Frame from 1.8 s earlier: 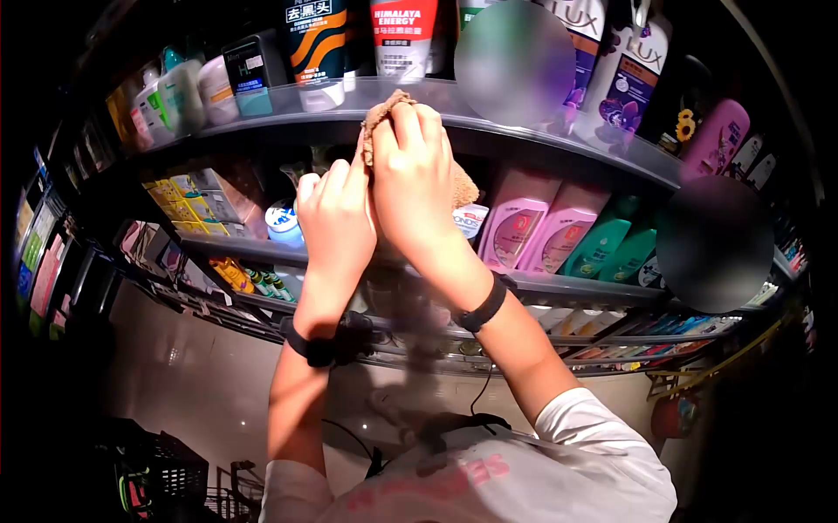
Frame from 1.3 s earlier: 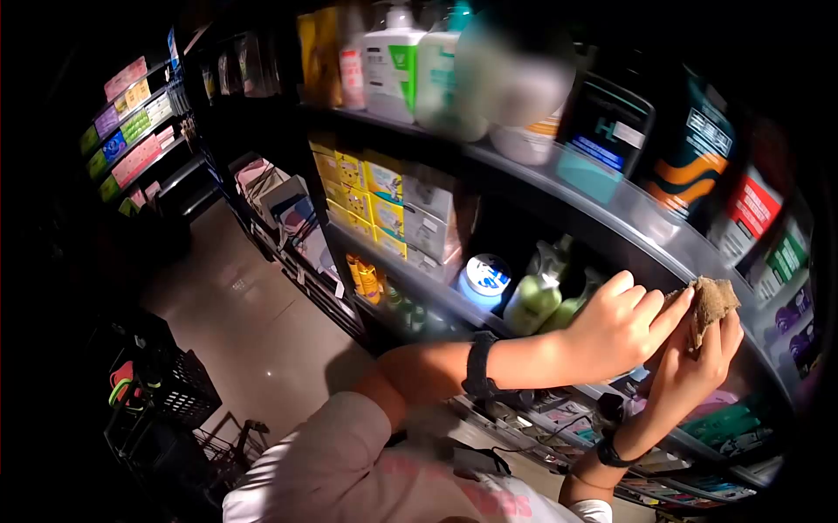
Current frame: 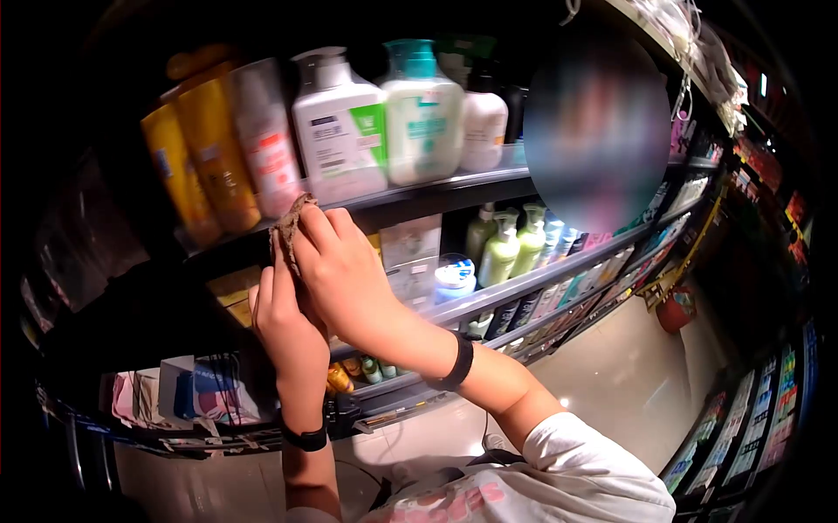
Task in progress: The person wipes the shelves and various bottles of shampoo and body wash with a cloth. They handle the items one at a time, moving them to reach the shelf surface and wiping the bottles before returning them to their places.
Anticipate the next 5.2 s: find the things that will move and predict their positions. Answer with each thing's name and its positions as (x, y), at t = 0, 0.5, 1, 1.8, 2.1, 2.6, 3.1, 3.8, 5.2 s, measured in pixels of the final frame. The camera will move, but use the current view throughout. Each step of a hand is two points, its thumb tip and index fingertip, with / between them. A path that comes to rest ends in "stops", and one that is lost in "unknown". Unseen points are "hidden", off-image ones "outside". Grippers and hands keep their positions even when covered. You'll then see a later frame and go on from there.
brown cleaning cloth: (295, 229) (561, 179) (598, 173) (642, 179) (654, 174) (656, 172) (633, 172) (656, 162) (701, 262)
white and purple LUX body wash bottle: (641, 122) (641, 122) (641, 122) (641, 122) (641, 122) (641, 122) (641, 122) (641, 116) (677, 254)
left hand: (308, 273)/(289, 239) (554, 196)/(559, 165) (599, 184)/(587, 171) (638, 190)/(635, 175) (649, 186)/(649, 169) (644, 181)/(647, 165) (620, 187)/(624, 167) (653, 107)/(631, 85) (703, 265)/(677, 234)
right hand: (303, 260)/(295, 228) (564, 195)/(566, 177) (608, 192)/(607, 172) (651, 190)/(648, 179) (658, 186)/(659, 177) (658, 184)/(659, 173) (632, 183)/(634, 166) (656, 157)/(661, 147) (682, 243)/(678, 235)

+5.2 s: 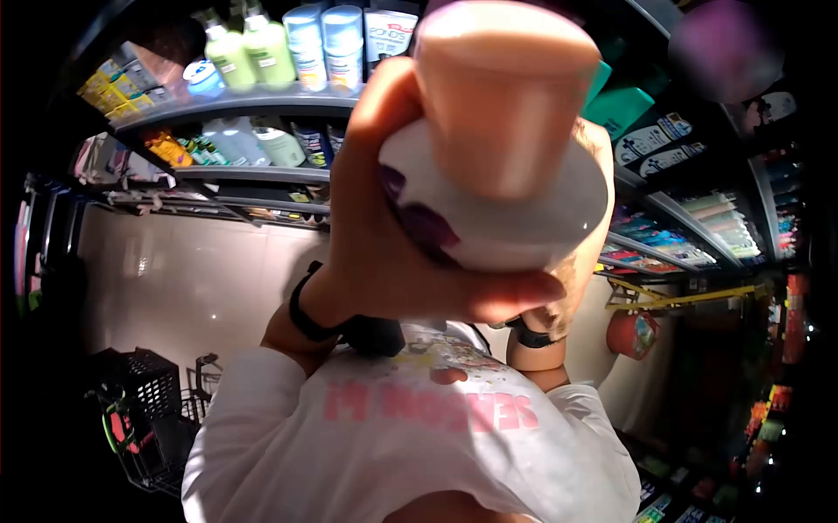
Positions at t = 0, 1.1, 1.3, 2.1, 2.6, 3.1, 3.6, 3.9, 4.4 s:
brown cleaning cloth: (574, 281) (548, 57) (447, 225) (580, 143) (572, 264) (570, 248) (648, 150) (530, 231) (640, 200)
white and purple LUX body wash bottle: (495, 177) (515, 214) (463, 213) (514, 199) (549, 184) (552, 185) (565, 169) (580, 160) (548, 196)
left hand: (527, 284)/(458, 76) (448, 87)/(515, 85) (449, 62)/(493, 88) (544, 90)/(545, 88) (592, 145)/(609, 103) (574, 118)/(603, 148) (589, 170)/(601, 115) (584, 223)/(593, 99) (550, 227)/(578, 150)
right hand: (526, 150)/(539, 125) (533, 31)/(511, 36) (434, 260)/(465, 201) (546, 147)/(568, 130) (541, 255)/(573, 232) (571, 229)/(561, 185) (606, 131)/(659, 129) (609, 171)/(591, 134) (606, 159)/(608, 131)

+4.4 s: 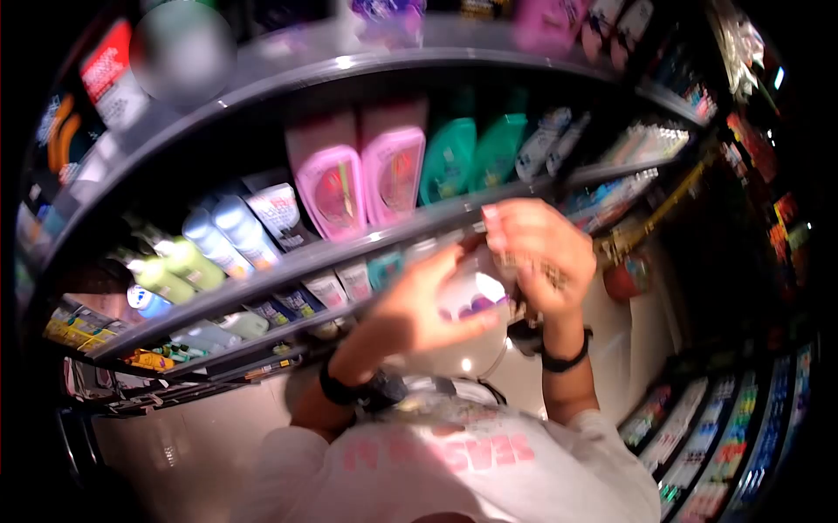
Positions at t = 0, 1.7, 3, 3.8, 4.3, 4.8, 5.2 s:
brown cleaning cloth: (547, 275) (432, 293) (423, 157) (385, 23) (368, 12) (405, 80) (389, 24)
white and purple LUX body wash bottle: (478, 281) (343, 245) (299, 37) outside outside outside hidden
left hand: (490, 317)/(481, 234) (407, 339)/(206, 216) outside unknown
right hand: (503, 256)/(493, 233) (362, 322)/(396, 230) (292, 91)/(343, 35) outside outside (243, 10)/outside unknown

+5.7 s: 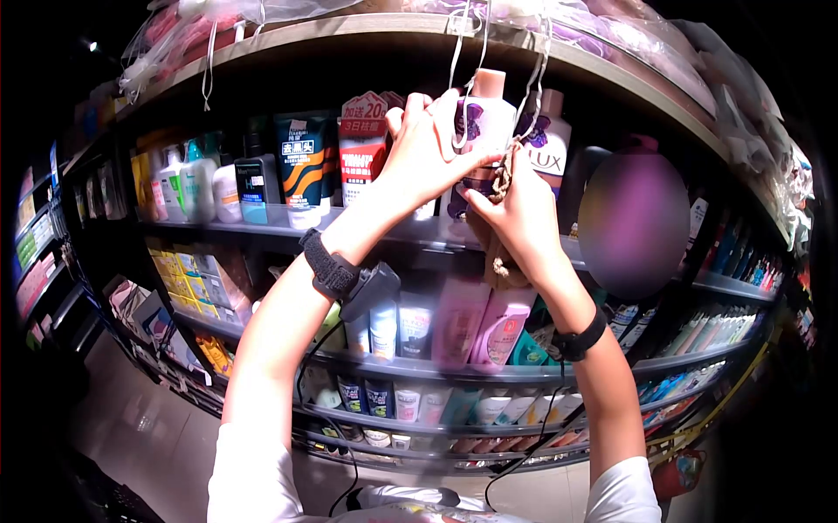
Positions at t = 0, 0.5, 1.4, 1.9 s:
brown cleaning cloth: (498, 235) (524, 233) (576, 257) (684, 279)
left hand: (496, 156)/(457, 93) (480, 164)/(447, 125) (555, 273)/(572, 246) (683, 292)/(696, 277)
right hand: (468, 190)/(508, 144) (509, 193)/(527, 158) (566, 283)/(587, 247) (675, 308)/(691, 286)

